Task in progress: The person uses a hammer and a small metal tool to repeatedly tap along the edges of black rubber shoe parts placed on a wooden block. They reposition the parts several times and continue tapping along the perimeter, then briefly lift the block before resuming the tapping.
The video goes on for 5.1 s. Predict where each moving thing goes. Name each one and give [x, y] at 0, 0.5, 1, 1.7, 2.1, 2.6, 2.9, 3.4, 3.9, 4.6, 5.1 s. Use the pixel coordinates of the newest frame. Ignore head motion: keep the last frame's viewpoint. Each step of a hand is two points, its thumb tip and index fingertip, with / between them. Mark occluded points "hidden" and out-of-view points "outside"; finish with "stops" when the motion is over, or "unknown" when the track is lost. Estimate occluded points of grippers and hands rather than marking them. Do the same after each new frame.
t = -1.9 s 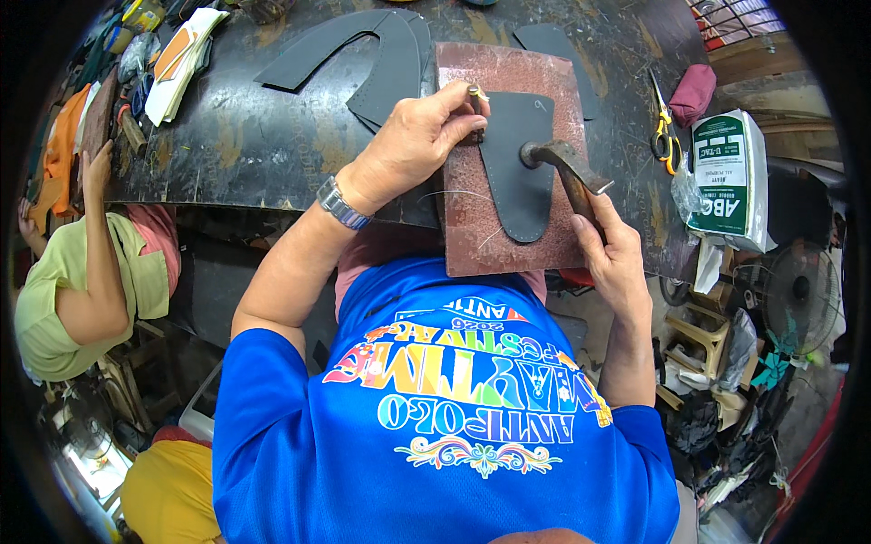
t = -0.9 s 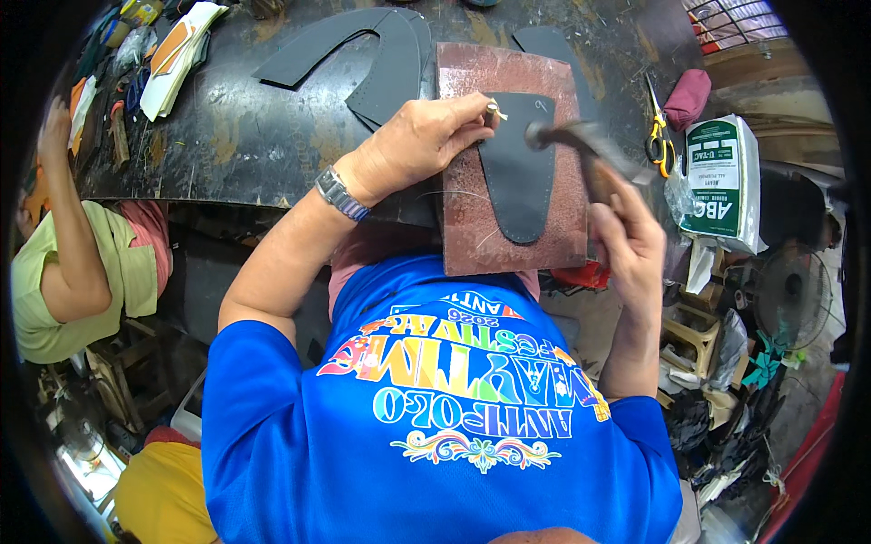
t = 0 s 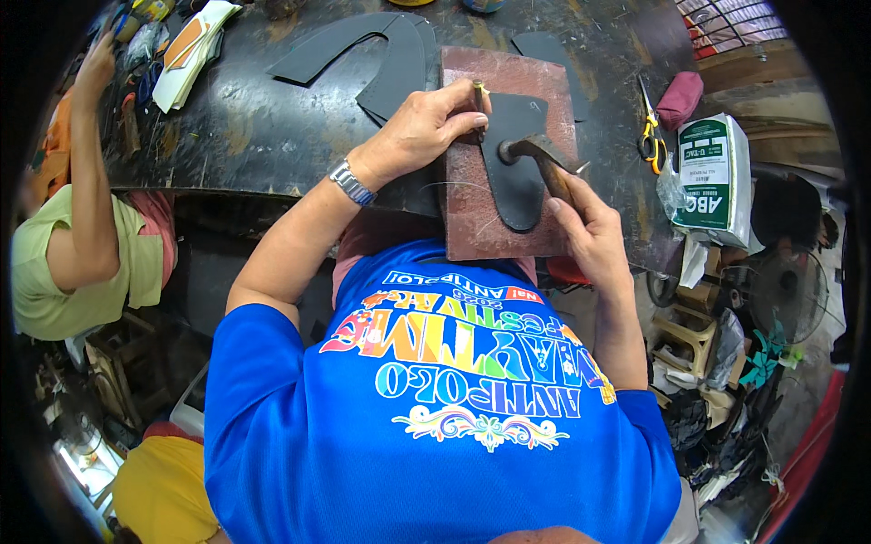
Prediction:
wooden-handled hammer: [551, 169] [570, 159] [711, 164] [594, 148] [585, 148] [698, 169] [584, 163] [620, 158] [625, 158] [587, 181] [616, 168]
small metal punch: [480, 106] [478, 110] [501, 124] [489, 120] [484, 115] [496, 125] [491, 123] [495, 132] [487, 133] [504, 141] [491, 141]
left hand: [481, 117]/[482, 112] [482, 122]/[480, 116] [495, 142]/[497, 127] [487, 137]/[489, 125] [486, 125]/[486, 119] [493, 146]/[493, 132] [490, 138]/[489, 129] [492, 152]/[496, 136] [492, 144]/[487, 135] [497, 156]/[495, 142] [491, 154]/[491, 141]
right hand: [551, 202]/[555, 175] [569, 201]/[570, 179] [632, 194]/[639, 146] [599, 191]/[606, 146] [582, 200]/[585, 164] [671, 217]/[671, 161] [585, 208]/[588, 176] [618, 213]/[622, 169] [614, 213]/[624, 164] [591, 226]/[595, 195] [610, 221]/[619, 174]

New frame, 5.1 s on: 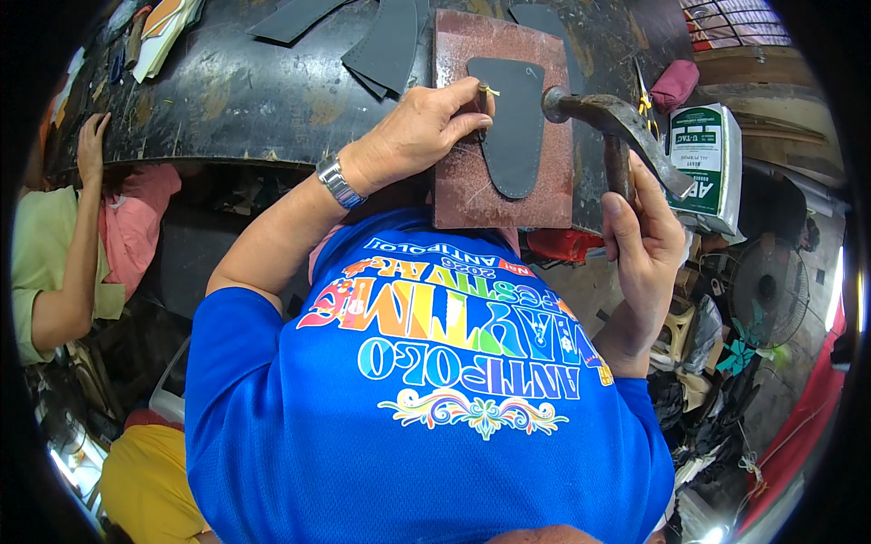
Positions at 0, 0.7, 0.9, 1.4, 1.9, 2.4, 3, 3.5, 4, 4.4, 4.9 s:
wooden-handled hammer: [616, 143] [629, 144] [615, 144] [585, 161] [547, 182] [606, 167] [612, 163] [551, 152] [549, 151] [553, 153] [570, 141]
small metal punch: [483, 107] [485, 108] [487, 115] [498, 112] [485, 105] [499, 121] [508, 117] [469, 74] [474, 87] [477, 90] [491, 113]
black tongue-shaped shoe piece: [510, 128] [510, 128] [510, 128] [510, 128] [514, 127] [513, 131] [515, 125] [503, 98] stops
left hand: [483, 120]/[483, 108] [486, 121]/[485, 112] [487, 130]/[489, 117] [494, 132]/[496, 119] [489, 117]/[490, 110] [494, 144]/[500, 127] [501, 136]/[509, 119] [472, 82]/[476, 77] [478, 97]/[479, 89] [481, 100]/[481, 92] [487, 125]/[494, 110]
right hand: [608, 196]/[619, 149] [619, 198]/[629, 153] [606, 199]/[617, 152] [581, 208]/[584, 176] [550, 221]/[556, 193] [602, 218]/[610, 174] [601, 218]/[606, 181] [548, 192]/[556, 162] [551, 192]/[559, 162] [556, 194]/[562, 165] [592, 193]/[605, 151]

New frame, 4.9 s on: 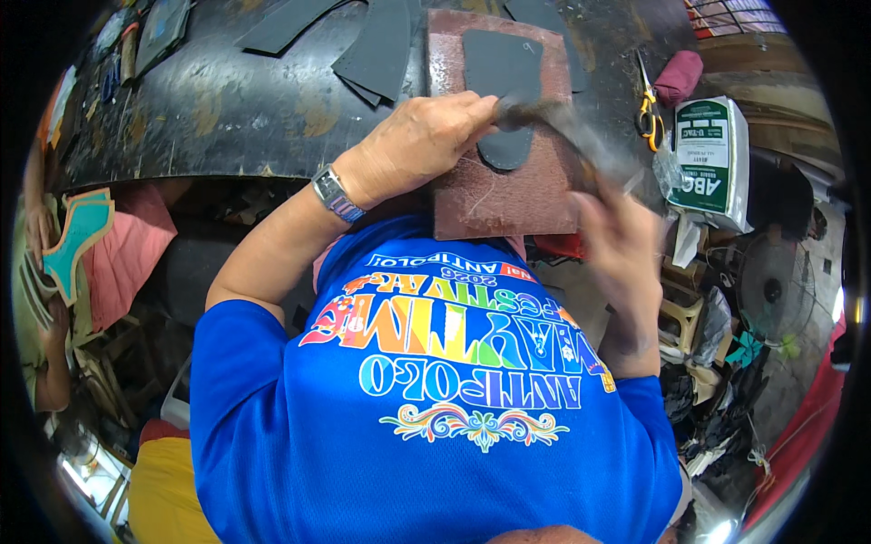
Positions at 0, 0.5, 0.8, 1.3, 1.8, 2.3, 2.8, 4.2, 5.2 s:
wooden-handled hammer: [574, 147] [551, 157] [566, 156] [663, 155] [577, 160] [648, 149] [609, 157] [594, 160] [580, 177]
small metal punch: [491, 117] [478, 97] [480, 98] [507, 120] [481, 104] [495, 110] [483, 101] [480, 112] [482, 109]
left hand: [487, 130]/[494, 114] [482, 108]/[483, 98] [480, 111]/[483, 100] [491, 130]/[494, 115] [482, 117]/[484, 108] [487, 132]/[491, 115] [482, 113]/[483, 105] [482, 125]/[482, 115] [484, 121]/[483, 116]
right hand: [597, 203]/[611, 157] [558, 200]/[562, 169] [566, 199]/[571, 174] [621, 211]/[635, 169] [577, 203]/[580, 174] [638, 197]/[640, 151] [603, 212]/[610, 167] [589, 212]/[595, 168] [574, 225]/[578, 188]

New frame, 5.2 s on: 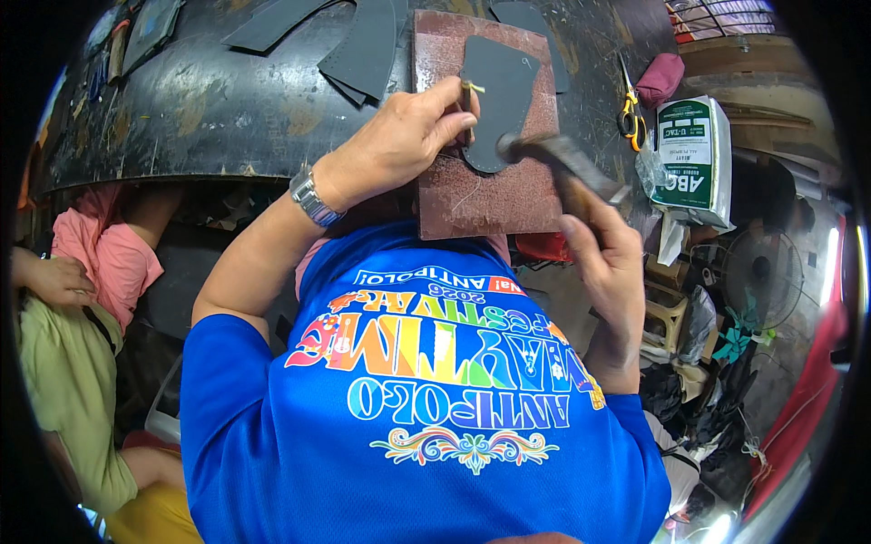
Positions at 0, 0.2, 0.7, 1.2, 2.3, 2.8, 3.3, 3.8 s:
wooden-handled hammer: [565, 173] [554, 182] [578, 170] [728, 252] [762, 291] [601, 174] stops
small metal punch: [467, 107] [469, 117] [478, 120] [498, 138] [501, 141] [417, 103] [332, 141] [364, 93]
black tongue-shaped shoe piece: [495, 103] [497, 104] [498, 105] [498, 105] [498, 105] [498, 105] [491, 115] [501, 152]
left hand: [468, 119]/[467, 114] [468, 131]/[470, 122] [472, 141]/[475, 129] [483, 158]/[486, 143] [482, 163]/[490, 147] [417, 109]/[427, 105] [321, 141]/[329, 129] [368, 102]/[373, 88]
right hand: [560, 221]/[563, 185] [554, 225]/[556, 195] [576, 225]/[582, 183] [679, 264]/[671, 189] [702, 305]/[707, 214] [593, 196]/[613, 174] [505, 120]/[468, 97] [514, 127]/[530, 83]

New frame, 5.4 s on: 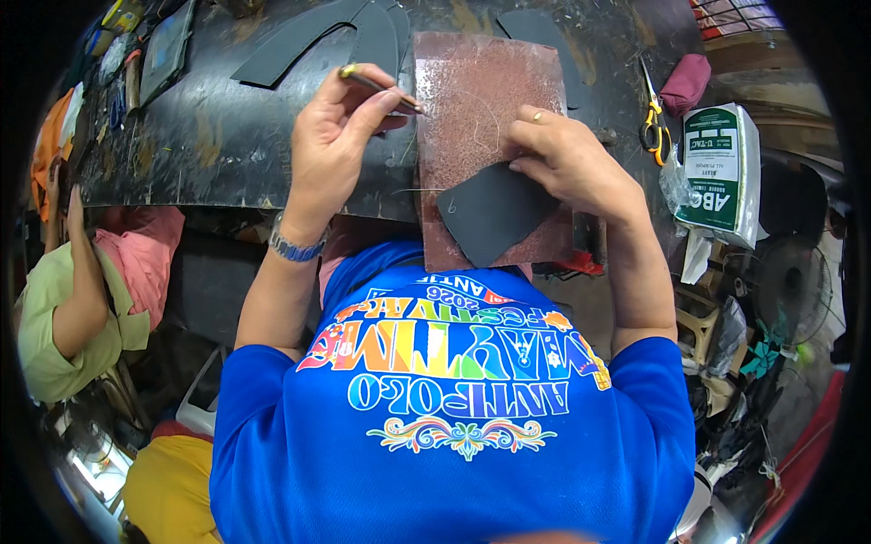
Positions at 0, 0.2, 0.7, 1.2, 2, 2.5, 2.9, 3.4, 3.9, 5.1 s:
wooden-handled hammer: [600, 224] [602, 200] [604, 172] [611, 159] [621, 140] [596, 148] [652, 146] [634, 158] [702, 202] [653, 176]
small metal punch: [381, 90] [407, 89] [495, 87] [500, 95] [505, 99] [519, 119] [511, 108] [509, 106] [545, 133] [523, 127]
black tongue-shaped shoe piece: [497, 211] [492, 139] [482, 163] stops
left hand: [392, 93]/[397, 80] [415, 99]/[418, 83] [497, 99]/[499, 92] [504, 105]/[505, 97] [507, 109]/[506, 100] [518, 132]/[521, 117] [510, 121]/[509, 109] [511, 120]/[508, 109] [523, 142]/[526, 125] [517, 143]/[519, 128]
right hand: [520, 167]/[510, 150] [531, 143]/[534, 136] [599, 210]/[616, 182] [599, 203]/[605, 177] [609, 197]/[623, 155] [615, 209]/[625, 158] [640, 210]/[660, 166] [622, 221]/[636, 178] [655, 248]/[677, 191] [643, 236]/[662, 193]

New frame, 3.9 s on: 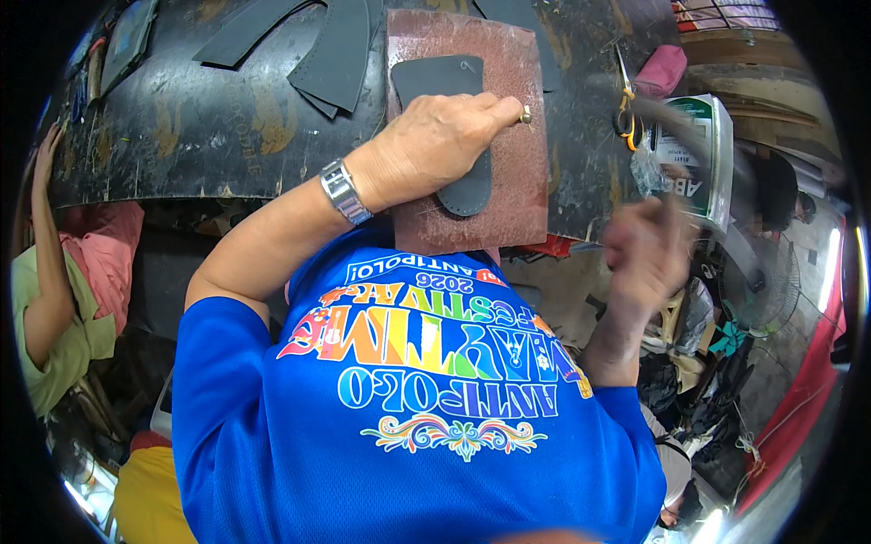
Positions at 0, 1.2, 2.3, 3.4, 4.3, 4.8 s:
wooden-handled hammer: [687, 188] [635, 158] [587, 171] [628, 174] [653, 194] [587, 204]
small metal punch: [523, 114] [499, 108] hidden [488, 116] [493, 129] [508, 130]
left hand: [499, 123]/[503, 105] [492, 124]/[495, 109] [494, 135]/[494, 121] [489, 127]/[485, 115] [493, 143]/[488, 128] [497, 155]/[496, 139]
right hand: [637, 231]/[659, 175] [622, 219]/[640, 177] [603, 231]/[624, 178] [606, 239]/[620, 198] [617, 261]/[640, 217] [586, 255]/[602, 212]

